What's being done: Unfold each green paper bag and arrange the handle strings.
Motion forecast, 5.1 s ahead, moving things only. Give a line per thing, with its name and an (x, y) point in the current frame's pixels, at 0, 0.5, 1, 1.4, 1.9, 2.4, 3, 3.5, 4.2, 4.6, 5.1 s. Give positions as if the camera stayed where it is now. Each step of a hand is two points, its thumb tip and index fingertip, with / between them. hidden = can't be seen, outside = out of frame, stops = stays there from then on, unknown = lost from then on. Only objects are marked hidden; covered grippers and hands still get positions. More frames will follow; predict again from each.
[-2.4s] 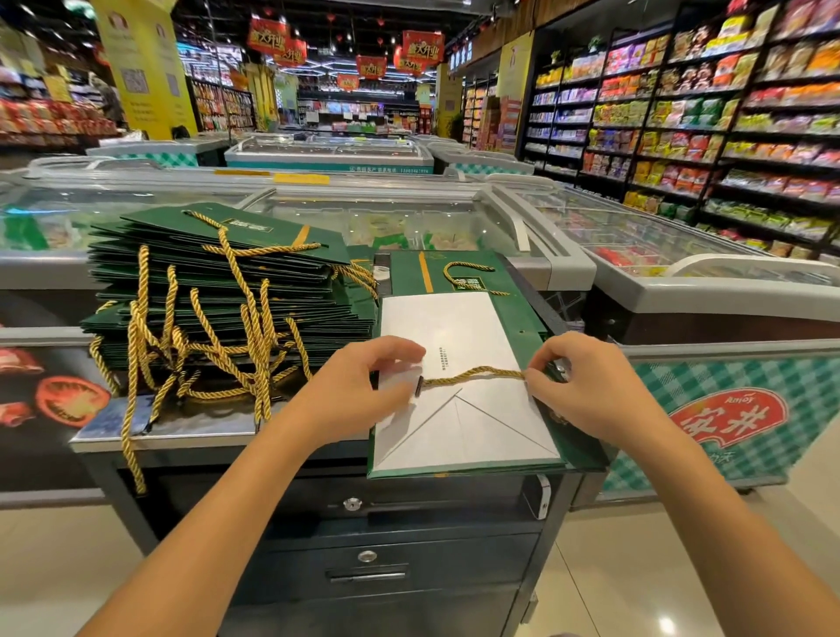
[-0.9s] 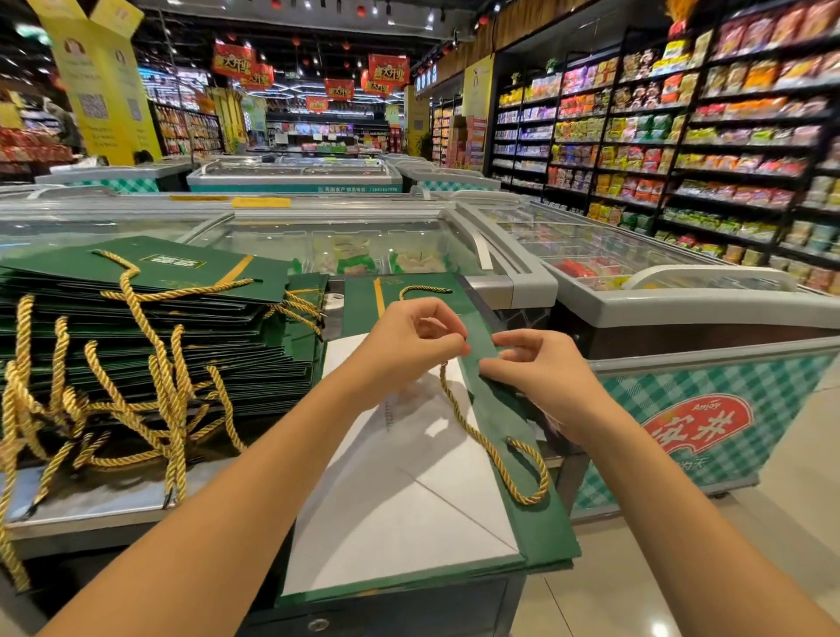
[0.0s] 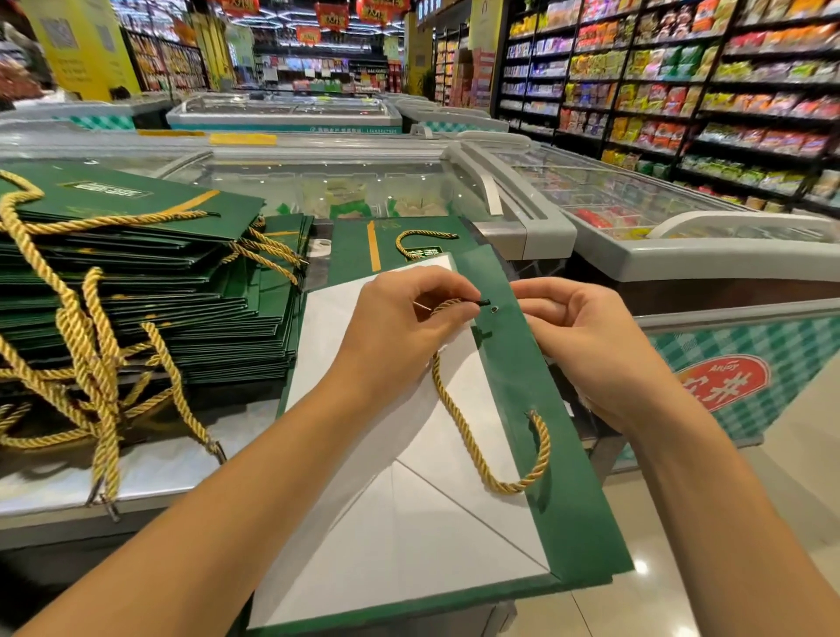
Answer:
green paper bag with gold rope handles: (433, 440) (434, 435) (443, 434) (452, 434) (453, 439) (441, 447) (429, 463) (418, 478) (412, 490) hidden hidden
left hand: (473, 308)/(480, 297) (477, 298)/(480, 287) (534, 331)/(540, 277) (530, 315)/(506, 304) (508, 324)/(503, 308) (493, 348)/(487, 317) (412, 340)/(402, 349) (369, 353)/(369, 340) (323, 395)/(298, 371) (327, 362)/(322, 311) (329, 165)/(419, 255)
right hand: (504, 313)/(496, 292) (503, 311)/(495, 293) (508, 309)/(495, 299) (504, 320)/(490, 311) (552, 285)/(537, 280) (510, 324)/(505, 274) (499, 383)/(491, 319) (501, 380)/(489, 314) (501, 385)/(514, 369) (565, 309)/(559, 301) (377, 236)/(322, 243)

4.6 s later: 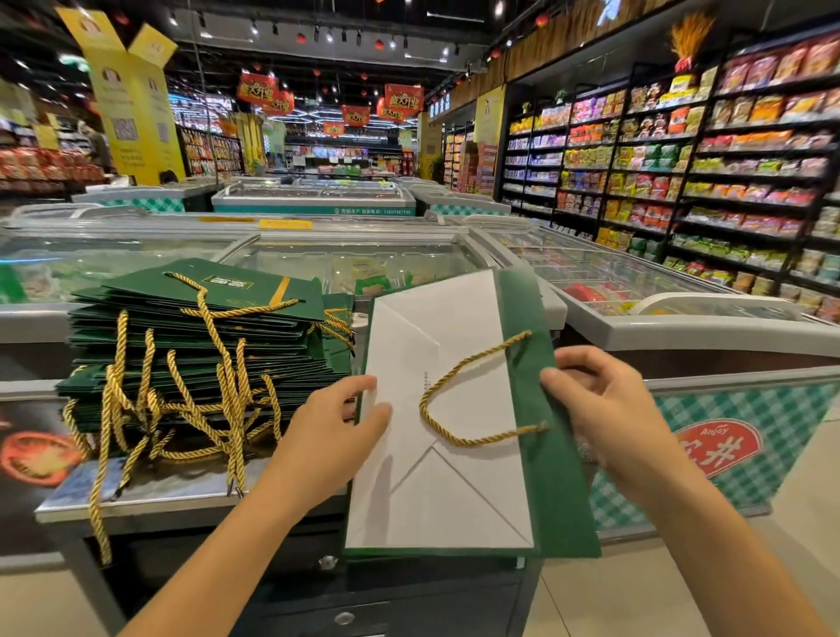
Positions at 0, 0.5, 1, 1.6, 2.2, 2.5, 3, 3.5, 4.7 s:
green paper bag with gold rope handles: (466, 414) (458, 416) (429, 387) (449, 308) (429, 319) (426, 325) (418, 312) stops
green paper bag with gold rope handles: (220, 289) (220, 289) (220, 289) (220, 289) (220, 289) (220, 289) (220, 289) (237, 293) (456, 368)
left hand: (387, 402)/(381, 369) (413, 297)/(452, 337) (356, 376)/(379, 365) (390, 332)/(386, 312) (409, 330)/(401, 313) (406, 342)/(398, 328) (414, 285)/(417, 279) (150, 269)/(104, 295) (385, 404)/(366, 403)
right hand: (541, 371)/(538, 365) (434, 329)/(404, 332) (495, 410)/(505, 368) (483, 334)/(500, 311) (438, 337)/(445, 318) (434, 348)/(441, 327) (413, 302)/(410, 302) (291, 293)/(328, 335) (537, 405)/(531, 396)

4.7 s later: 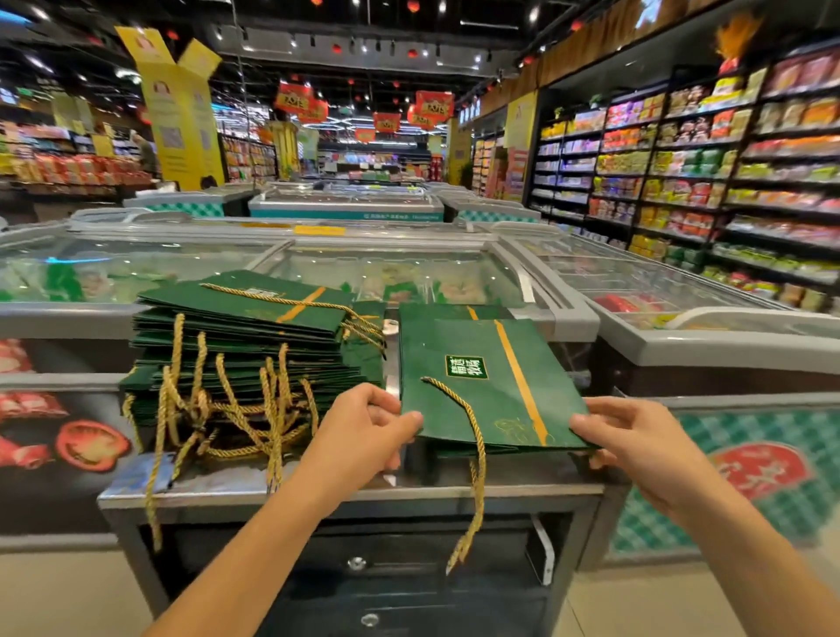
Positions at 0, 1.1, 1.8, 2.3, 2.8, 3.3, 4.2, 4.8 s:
green paper bag with gold rope handles: (486, 381) (473, 403) (474, 400) (476, 399) (480, 422) (492, 446) (488, 483) (492, 484)
left hand: (418, 416)/(399, 414) (414, 450)/(394, 431) (441, 421)/(452, 424) (439, 404)/(446, 433) (415, 423)/(405, 407) (438, 412)/(400, 399) (422, 430)/(409, 416) (413, 423)/(430, 403)
right hand: (569, 423)/(563, 413) (499, 419)/(497, 424) (473, 433)/(476, 427) (482, 432)/(481, 441) (515, 467)/(526, 474) (522, 454)/(539, 458) (434, 404)/(431, 401) (435, 400)/(415, 382)

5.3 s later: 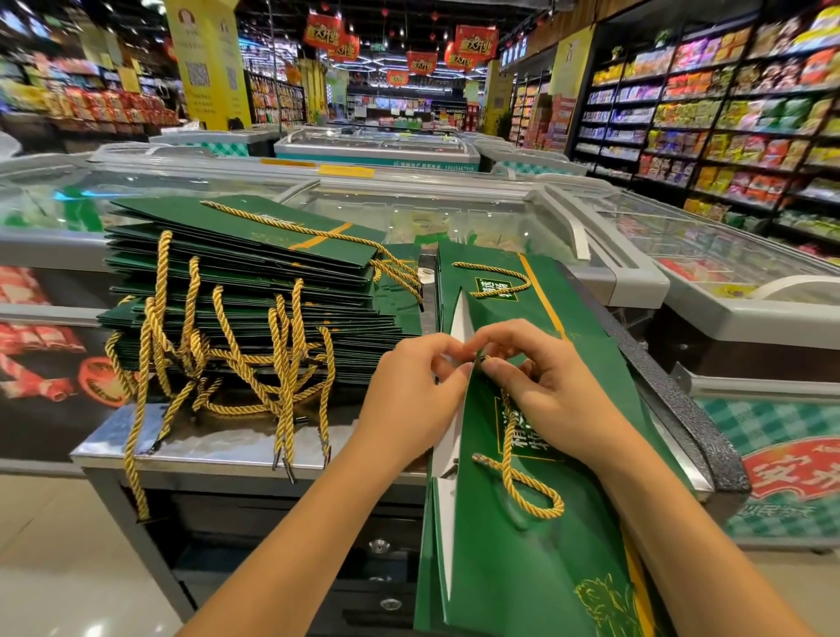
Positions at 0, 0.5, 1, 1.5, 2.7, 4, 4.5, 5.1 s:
green paper bag with gold rope handles: (551, 466) (552, 466) (555, 467) (560, 467) (557, 464) (687, 392) (543, 426) (537, 429)
left hand: (470, 361)/(477, 355) (431, 364)/(429, 372) (467, 408)/(455, 344) (470, 415)/(457, 350) (464, 413)/(452, 343) (551, 306)/(577, 198) (478, 419)/(495, 384) (424, 476)/(427, 431)
right hand: (485, 366)/(468, 351) (499, 380)/(472, 337) (466, 375)/(472, 359) (532, 368)/(543, 383) (566, 403)/(583, 445) (739, 250)/(703, 245) (644, 409)/(634, 376) (525, 433)/(522, 435)

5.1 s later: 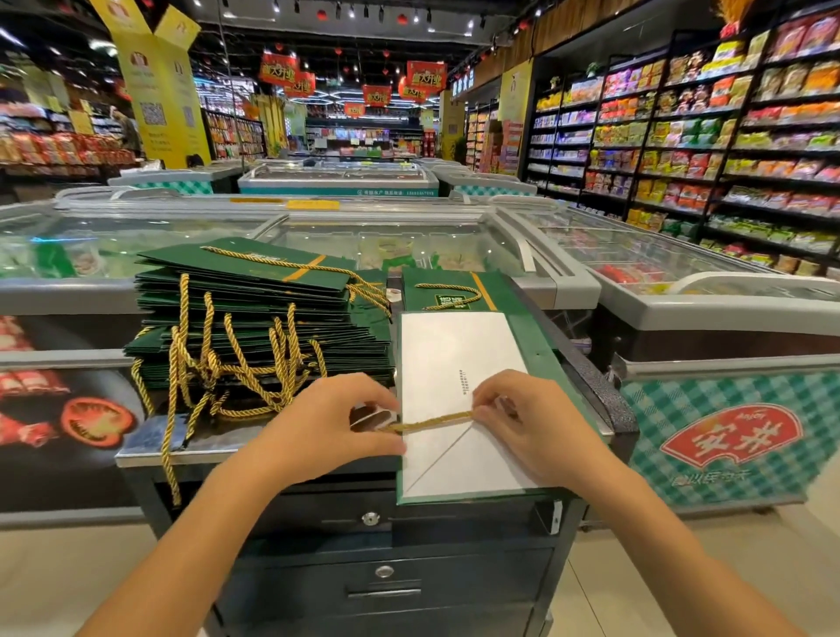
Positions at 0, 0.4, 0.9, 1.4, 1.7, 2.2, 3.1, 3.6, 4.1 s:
green paper bag with gold rope handles: (483, 401) (484, 400) (483, 401) (491, 407) (496, 403) (500, 411) stops
left hand: (401, 442)/(401, 411) (350, 458)/(362, 431) (376, 396)/(388, 378) (481, 349)/(471, 350) (514, 316)/(515, 322) (518, 323)/(523, 323) (524, 321)/(529, 319) (529, 318)/(551, 298) (532, 335)/(548, 320)
right hand: (476, 406)/(474, 408) (480, 408)/(477, 407) (475, 411)/(473, 411) (544, 361)/(554, 361) (569, 334)/(550, 333) (544, 330)/(535, 328) (544, 324)/(537, 315) (534, 322)/(519, 327) (560, 323)/(549, 324)

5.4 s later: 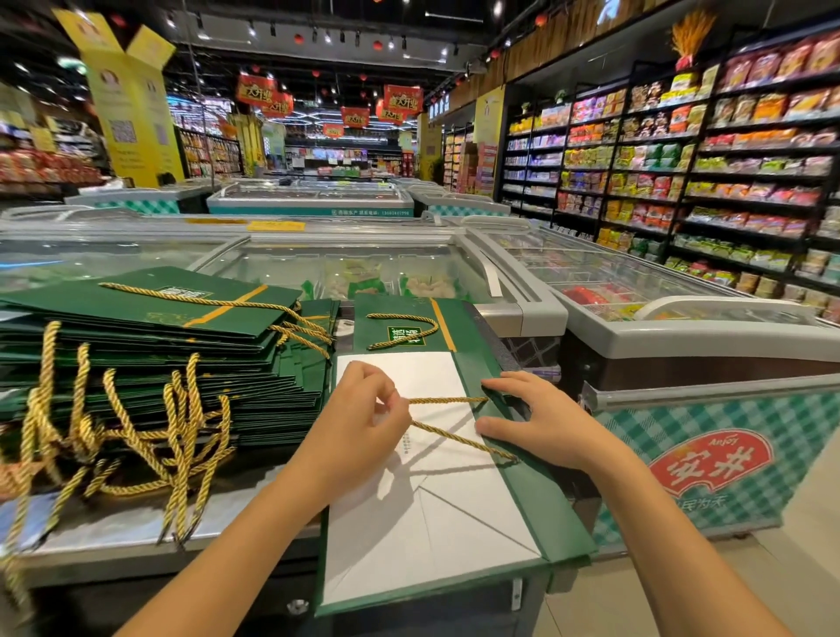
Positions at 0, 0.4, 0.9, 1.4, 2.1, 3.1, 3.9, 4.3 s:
green paper bag with gold rope handles: (440, 470) (444, 471) (437, 463) (445, 265) (441, 308) (421, 347) (434, 332) (434, 332)
left hand: (406, 398)/(398, 417) (398, 416)/(384, 433) (341, 442)/(337, 413) (317, 272)/(318, 270) (378, 308)/(371, 273) (414, 336)/(403, 317) (159, 250)/(147, 246) (75, 287)/(31, 299)
right hand: (476, 419)/(480, 374) (477, 413)/(491, 373) (509, 419)/(513, 427) (583, 263)/(562, 278) (493, 307)/(496, 293) (430, 341)/(436, 320) (262, 286)/(302, 326) (222, 317)/(282, 328)

